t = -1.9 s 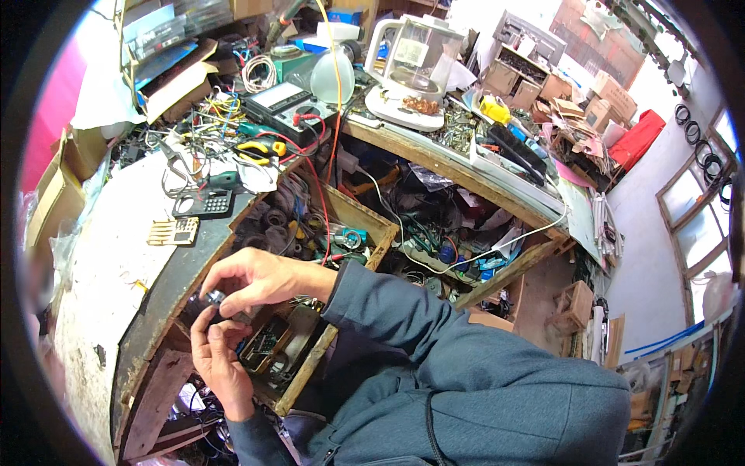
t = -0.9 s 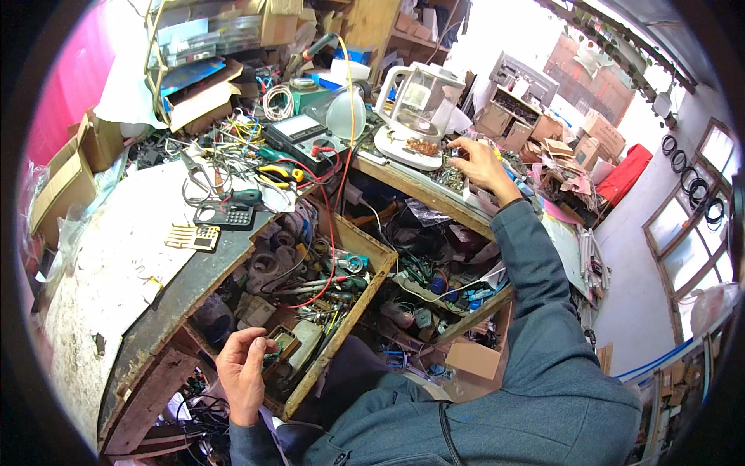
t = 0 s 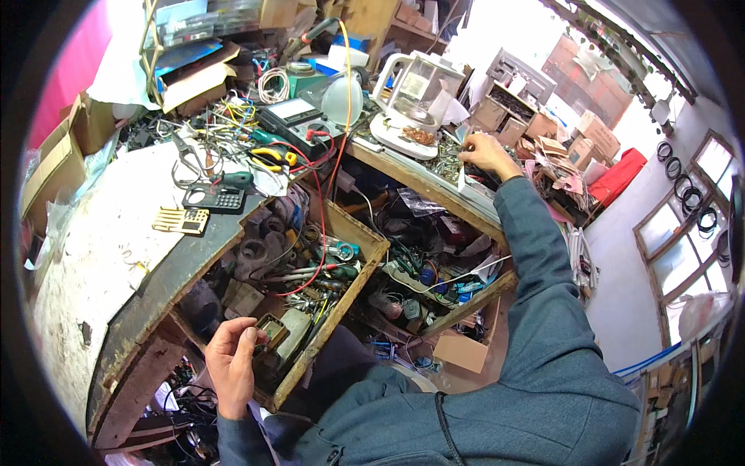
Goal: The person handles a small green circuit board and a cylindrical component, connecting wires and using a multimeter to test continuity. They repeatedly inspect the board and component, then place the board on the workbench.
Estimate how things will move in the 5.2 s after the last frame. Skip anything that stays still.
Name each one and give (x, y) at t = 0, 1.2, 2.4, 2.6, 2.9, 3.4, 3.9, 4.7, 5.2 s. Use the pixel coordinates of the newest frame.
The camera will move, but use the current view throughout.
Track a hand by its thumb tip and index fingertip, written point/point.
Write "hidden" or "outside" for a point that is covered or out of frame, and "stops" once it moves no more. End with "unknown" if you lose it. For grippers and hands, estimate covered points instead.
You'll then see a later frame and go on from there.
flat silver battery with yellow tape: (136, 275) (136, 275) (136, 275) (136, 275) (136, 275) (136, 275) (156, 276) (193, 278) (211, 294)
left hand: (250, 330)/(253, 324) (251, 329)/(254, 322) (260, 325)/(262, 318) (261, 326)/(263, 318) (264, 327)/(265, 319) (190, 302)/(181, 291) (139, 269)/(130, 262) (186, 280)/(179, 267) (222, 300)/(220, 290)
right hand: (458, 158)/(464, 149) (473, 153)/(471, 149) (201, 231)/(204, 223) (199, 229)/(203, 223) (194, 227)/(201, 221) (188, 225)/(197, 222) (183, 242)/(186, 237) (200, 264)/(204, 266) (220, 284)/(223, 281)

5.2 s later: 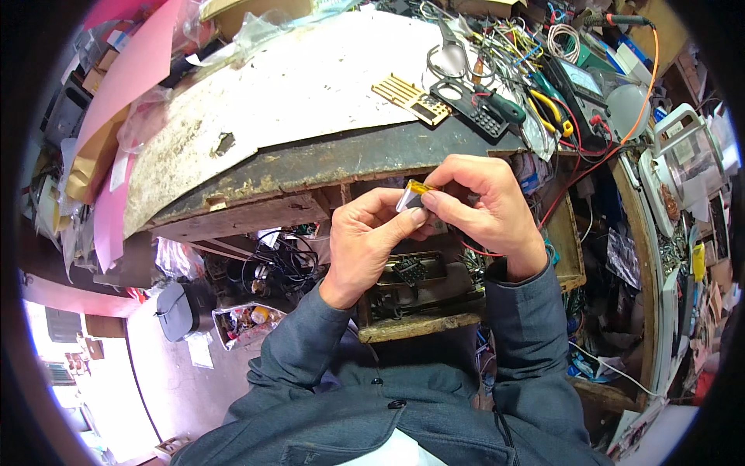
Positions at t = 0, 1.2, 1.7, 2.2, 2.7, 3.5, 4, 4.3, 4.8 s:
small green circuit board: (410, 271) (410, 271) (410, 271) (410, 271) (419, 265) (438, 225) (439, 208) stops
flat silver battery with yellow tape: (412, 196) (624, 233) hidden hidden hidden hidden hidden hidden hidden
left hand: (417, 209)/(420, 197) (417, 219)/(415, 234) (412, 224)/(413, 235) (377, 226)/(379, 228) (415, 275)/(407, 258) (426, 205)/(439, 228) (430, 218)/(437, 213) (430, 219)/(434, 213) (432, 229)/(436, 215)
right hand: (430, 194)/(435, 193) (626, 248)/(630, 240) (703, 278)/(703, 270) (706, 280)/(708, 277) (610, 226)/(610, 217) (452, 204)/(450, 215) (470, 192)/(453, 205) (460, 209)/(451, 212) (457, 218)/(453, 218)

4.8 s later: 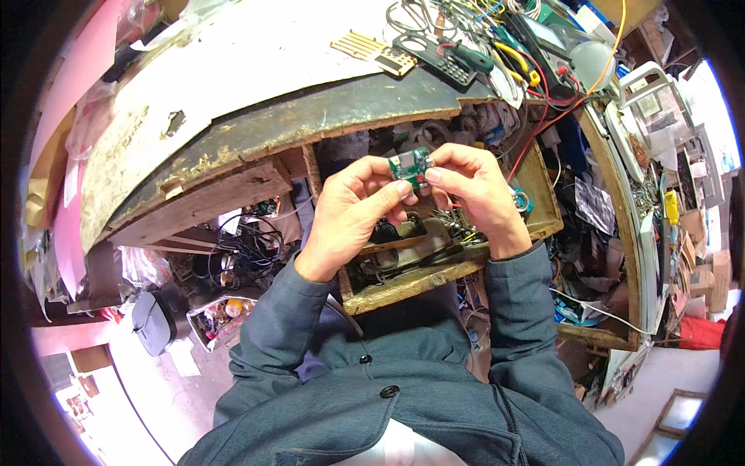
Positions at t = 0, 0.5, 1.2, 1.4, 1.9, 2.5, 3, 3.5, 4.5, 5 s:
left hand: (405, 186)/(407, 173) (404, 187)/(409, 170) (383, 163)/(408, 179) (380, 162)/(406, 180) (384, 166)/(407, 182) (397, 184)/(394, 153) (400, 184)/(395, 157) (404, 189)/(398, 163) unknown
right hand: (429, 173)/(424, 173) (429, 180)/(424, 167) (427, 175)/(421, 166) (428, 177)/(420, 171) (428, 180)/(424, 172) (431, 167)/(418, 156) (435, 175)/(425, 181) stops

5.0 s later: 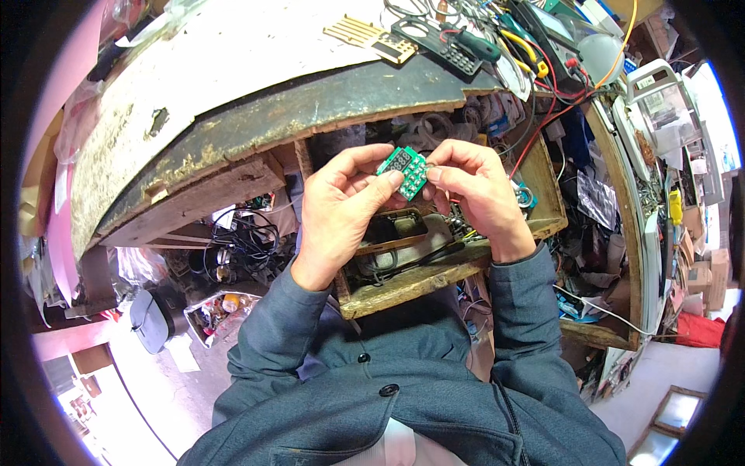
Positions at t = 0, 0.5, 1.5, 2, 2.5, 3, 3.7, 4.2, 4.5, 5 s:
left hand: (397, 179)/(391, 149) (400, 182)/(393, 146) (392, 177)/(388, 145) (391, 180)/(383, 139) (400, 193)/(387, 137) (401, 195)/(392, 141) (395, 187)/(388, 141) (397, 191)/(391, 143) (393, 185)/(386, 143) (390, 179)/(387, 145)
right hand: (430, 172)/(425, 175) (430, 165)/(427, 175) (430, 166)/(429, 177) (429, 170)/(424, 179) (423, 177)/(414, 177) (419, 184)/(414, 179) (423, 179)/(418, 178) (425, 182)/(423, 181) stops

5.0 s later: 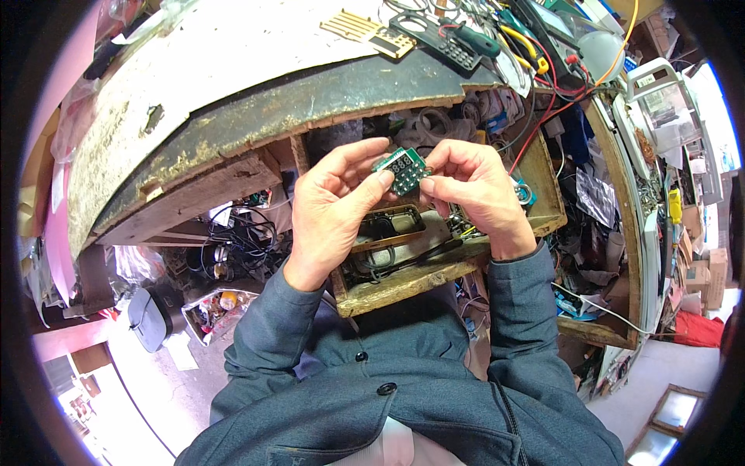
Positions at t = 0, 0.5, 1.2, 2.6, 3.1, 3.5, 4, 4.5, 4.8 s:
left hand: (387, 175)/(384, 141) (385, 179)/(384, 146) (380, 173)/(379, 138) (386, 173)/(385, 139) (385, 177)/(392, 148) (384, 179)/(392, 152) (389, 181)/(380, 133) (397, 187)/(386, 135) (401, 190)/(390, 138)
right hand: (422, 182)/(422, 178) (420, 185)/(417, 178) (422, 182)/(417, 181) (423, 177)/(421, 175) (420, 168)/(420, 160) (421, 176)/(422, 168) (421, 174)/(422, 159) (418, 178)/(420, 162) (414, 183)/(416, 167)

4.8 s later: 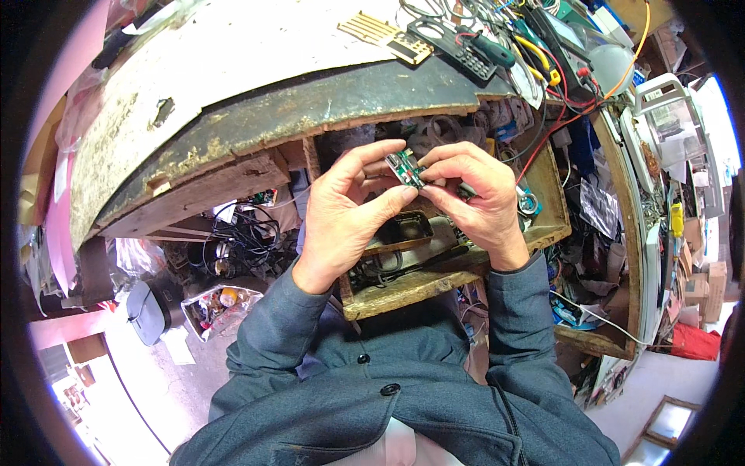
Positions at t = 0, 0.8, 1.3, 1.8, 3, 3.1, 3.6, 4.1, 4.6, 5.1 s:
small green circuit board: (405, 169) (411, 163) (414, 164) (413, 165) (408, 166) (412, 172) (419, 210) (413, 195) (415, 196) (419, 178)
left hand: (412, 195)/(403, 144) (409, 191)/(399, 141) (411, 195)/(404, 143) (409, 192)/(405, 145) (412, 198)/(397, 147) (413, 202)/(398, 150) (418, 203)/(416, 173) (407, 192)/(405, 162) (407, 195)/(411, 173) (392, 180)/(398, 170)
right hand: (425, 189)/(428, 173) (423, 184)/(429, 148) (431, 187)/(431, 151) (430, 190)/(426, 153) (438, 177)/(431, 152) (438, 174)/(431, 153) (429, 175)/(423, 166) (422, 190)/(422, 171) (422, 193)/(420, 172) (430, 175)/(427, 160)

